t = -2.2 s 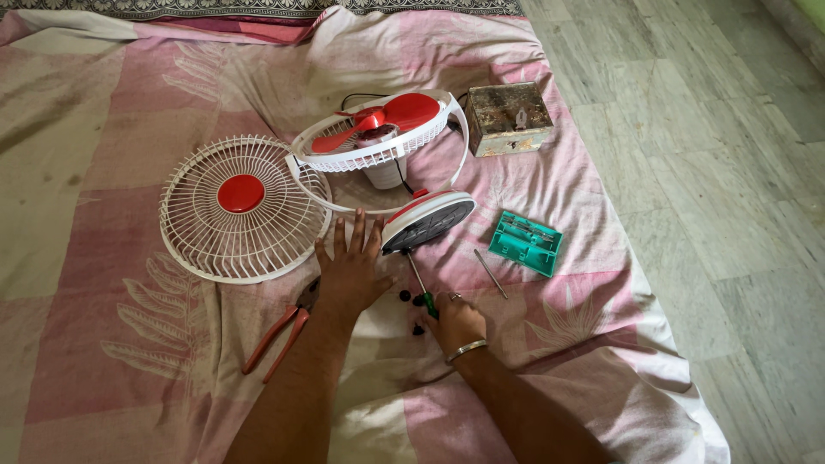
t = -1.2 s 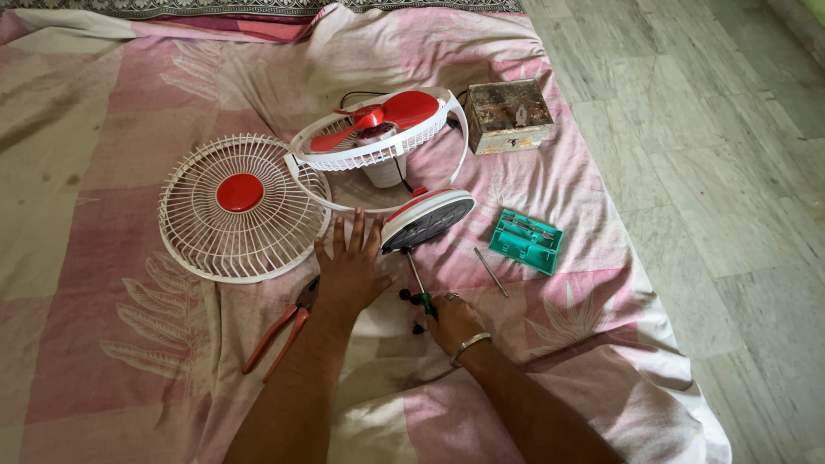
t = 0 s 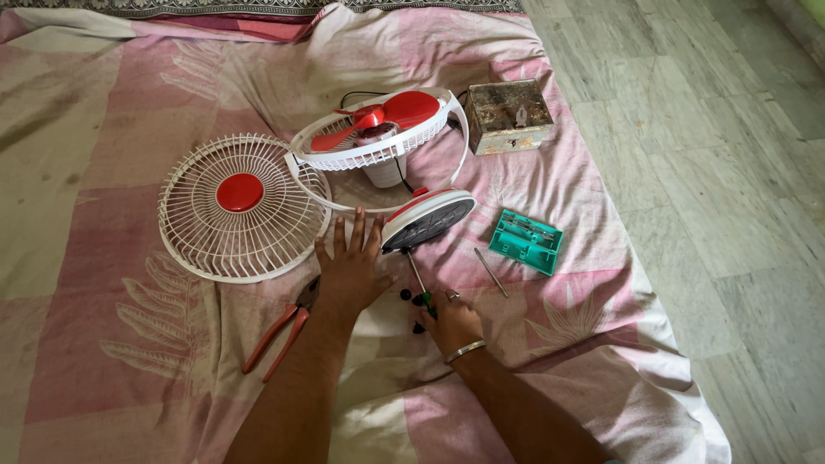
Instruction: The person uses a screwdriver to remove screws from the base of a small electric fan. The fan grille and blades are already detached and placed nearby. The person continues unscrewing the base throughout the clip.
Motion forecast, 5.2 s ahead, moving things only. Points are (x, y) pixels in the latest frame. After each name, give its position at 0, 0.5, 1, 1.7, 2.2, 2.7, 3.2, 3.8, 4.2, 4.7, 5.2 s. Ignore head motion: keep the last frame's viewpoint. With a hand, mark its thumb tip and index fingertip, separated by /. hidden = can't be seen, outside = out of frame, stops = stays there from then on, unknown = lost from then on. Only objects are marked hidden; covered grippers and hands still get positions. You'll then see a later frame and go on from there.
left hand: (396, 280)/(378, 218) (394, 281)/(378, 217) (396, 280)/(379, 217) (396, 280)/(379, 217) (397, 280)/(380, 217) (396, 281)/(380, 216) (421, 283)/(392, 279) (428, 302)/(422, 296) (431, 345)/(423, 306) (419, 331)/(430, 309) (410, 342)/(422, 320)
right hand: (422, 312)/(435, 303) (423, 314)/(436, 310) (437, 304)/(446, 302) (431, 308)/(446, 297) (436, 315)/(449, 311) (436, 314)/(447, 305) (436, 305)/(448, 300) stops

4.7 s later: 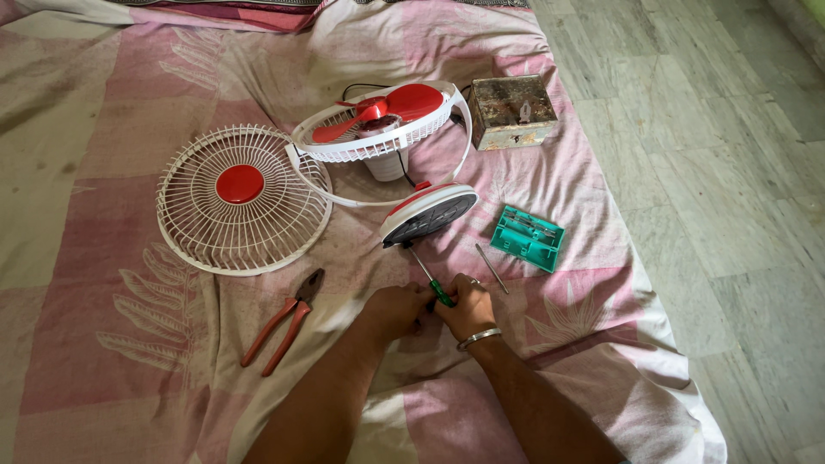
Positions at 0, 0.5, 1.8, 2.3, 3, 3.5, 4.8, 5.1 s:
left hand: (417, 327)/(429, 305) (408, 337)/(420, 316) (411, 334)/(408, 325) (431, 282)/(424, 285) (428, 276)/(433, 281) (428, 288)/(427, 291) (425, 283)/(420, 280) (427, 284)/(418, 282)
right hand: (438, 302)/(450, 295) (439, 300)/(451, 295) (436, 300)/(449, 294) (437, 295)/(447, 293) (434, 305)/(430, 311) (429, 310)/(430, 309) (429, 312)/(429, 303) (429, 316)/(430, 301)

